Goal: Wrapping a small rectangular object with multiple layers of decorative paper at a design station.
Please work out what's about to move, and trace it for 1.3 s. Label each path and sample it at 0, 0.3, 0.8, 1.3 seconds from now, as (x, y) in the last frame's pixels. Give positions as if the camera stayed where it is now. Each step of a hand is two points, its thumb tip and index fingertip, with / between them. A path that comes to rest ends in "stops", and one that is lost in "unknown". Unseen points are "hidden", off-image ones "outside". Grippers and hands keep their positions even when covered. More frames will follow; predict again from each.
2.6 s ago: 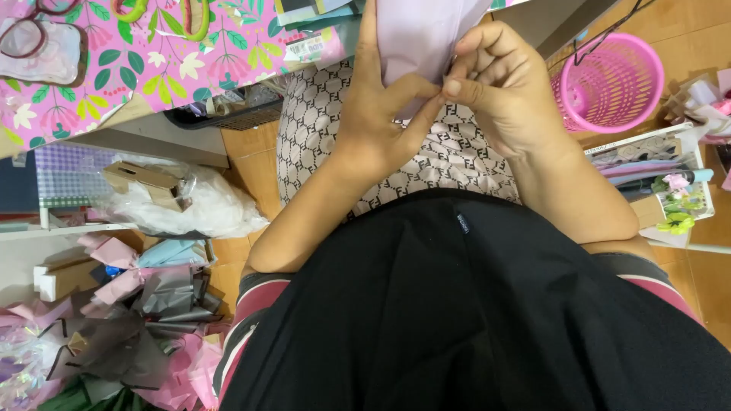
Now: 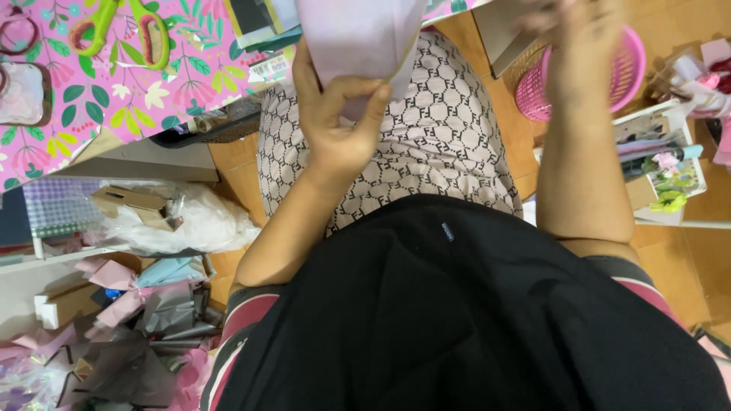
lilac wrapping sheet with gold edge: (360, 43) (412, 42) (405, 74) (460, 54)
left hand: (384, 87)/(378, 88) (423, 120)/(408, 82) (364, 85)/(348, 57) (334, 83)/(331, 45)
right hand: (546, 14)/(534, 32) (430, 65)/(430, 55) (452, 96)/(436, 74) (542, 44)/(532, 33)

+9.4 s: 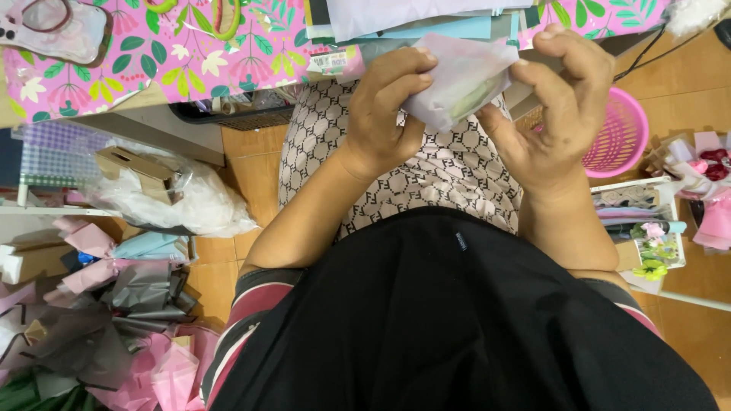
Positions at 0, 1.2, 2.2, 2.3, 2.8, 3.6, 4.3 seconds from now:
folded lilac paper packet with gold stripe: (459, 78) (435, 80) (436, 92) (435, 93) (452, 79) (470, 78) (440, 73)
left hand: (421, 93)/(425, 80) (407, 60)/(453, 59) (427, 59)/(446, 78) (428, 60)/(427, 78) (431, 74)/(421, 70) (477, 109)/(408, 31) (447, 80)/(340, 33)
right hand: (481, 95)/(522, 63) (437, 142)/(465, 98) (475, 125)/(479, 103) (470, 123)/(480, 100) (503, 92)/(507, 86) (500, 115)/(526, 87) (481, 116)/(494, 97)

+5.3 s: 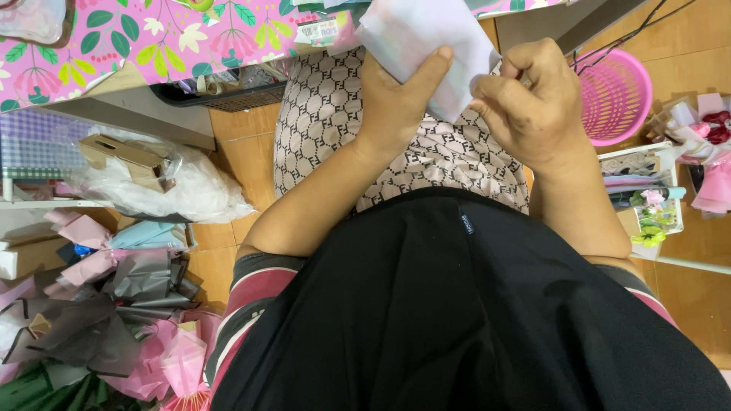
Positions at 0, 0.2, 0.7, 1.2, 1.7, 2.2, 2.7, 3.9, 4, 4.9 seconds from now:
folded lilac paper packet with gold stripe: (428, 50) (427, 50) (431, 46) (423, 45) (424, 48) (413, 47) (412, 50) (431, 46) (431, 47) (432, 36)
left hand: (446, 53)/(435, 35) (444, 51)/(432, 35) (446, 49)/(428, 24) (444, 52)/(421, 28) (436, 49)/(419, 27) (426, 55)/(412, 26) (438, 68)/(425, 39) (423, 43)/(353, 4) (424, 43)/(357, 9) (425, 40)/(359, 14)
right hand: (467, 94)/(486, 83) (468, 95)/(482, 88) (473, 87)/(499, 96) (482, 76)/(480, 95) (465, 91)/(476, 96) (469, 108)/(509, 97) (465, 99)/(496, 88) (464, 92)/(503, 49) (472, 90)/(504, 46) (482, 56)/(491, 62)

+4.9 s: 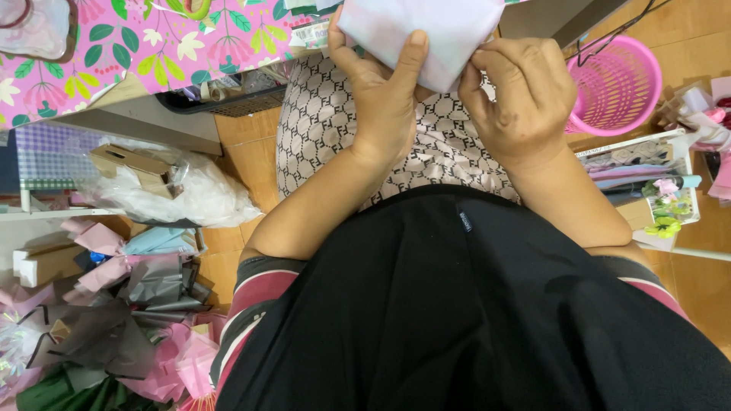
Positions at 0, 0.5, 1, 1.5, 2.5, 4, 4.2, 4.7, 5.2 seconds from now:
folded lilac paper packet with gold stripe: (423, 32) (427, 34) (451, 27) (453, 28) (454, 27) (440, 20) (443, 20) (448, 21) (459, 24)
left hand: (415, 36)/(350, 14) (420, 37)/(342, 2) (461, 73)/outside (459, 70)/outside (465, 74)/outside (455, 65)/outside (458, 65)/outside (459, 68)/outside (459, 73)/(428, 5)
right hand: (472, 49)/(482, 55) (489, 52)/(486, 65) (491, 55)/(496, 74) (482, 59)/(491, 65) (478, 55)/(489, 61) (474, 50)/(482, 54) (480, 52)/(490, 56) (499, 52)/(504, 55) (521, 62)/(520, 61)

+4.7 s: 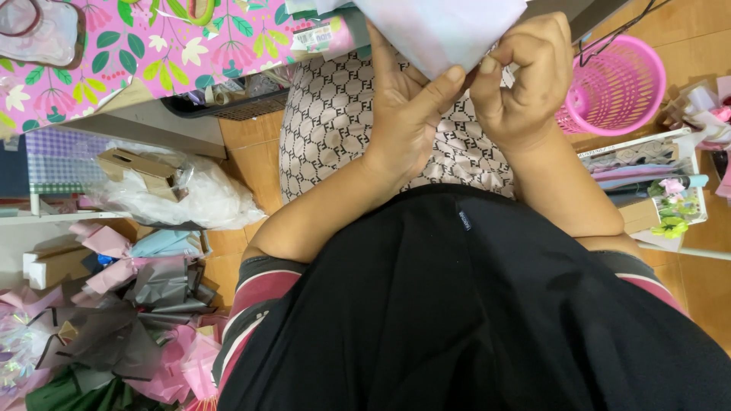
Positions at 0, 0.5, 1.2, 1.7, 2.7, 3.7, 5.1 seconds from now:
folded lilac paper packet with gold stripe: (445, 27) (456, 31) (454, 38) (445, 42) (479, 47) (483, 42) (488, 50)
left hand: (457, 74)/(372, 7) (457, 78)/(427, 13) (413, 38)/(464, 35) (454, 91)/(427, 26) (476, 83)/(467, 20) (472, 81)/(475, 71) (426, 56)/(428, 45)
right hand: (496, 58)/(502, 60) (517, 67)/(517, 66) (487, 98)/(488, 91) (493, 91)/(491, 88) (508, 63)/(514, 67) (541, 40)/(536, 50) unknown

